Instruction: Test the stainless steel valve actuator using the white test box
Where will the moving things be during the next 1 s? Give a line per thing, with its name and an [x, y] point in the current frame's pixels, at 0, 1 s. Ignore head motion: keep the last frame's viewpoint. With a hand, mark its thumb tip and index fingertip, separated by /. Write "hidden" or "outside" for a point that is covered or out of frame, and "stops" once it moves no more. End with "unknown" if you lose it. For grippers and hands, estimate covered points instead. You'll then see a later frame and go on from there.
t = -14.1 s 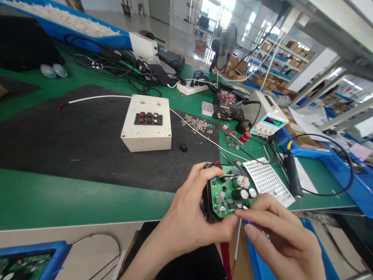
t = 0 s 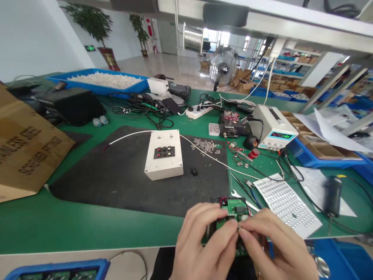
left hand: [227, 229]/[237, 224] [215, 209]/[219, 208]
right hand: [245, 229]/[242, 232] [241, 220]/[237, 219]

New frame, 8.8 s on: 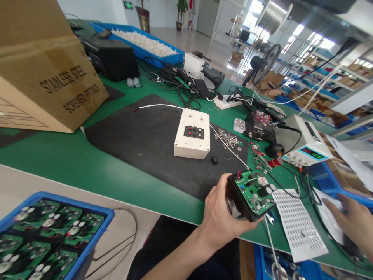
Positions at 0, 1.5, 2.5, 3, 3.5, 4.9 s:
black valve actuator with green circuit board: [252, 194] [256, 206] stops
small black plastic component: hidden [292, 201] [273, 208] [264, 206] [264, 206] [285, 204]
left hand: [261, 221]/[231, 173] [255, 227]/[235, 182] [251, 224]/[234, 182] stops

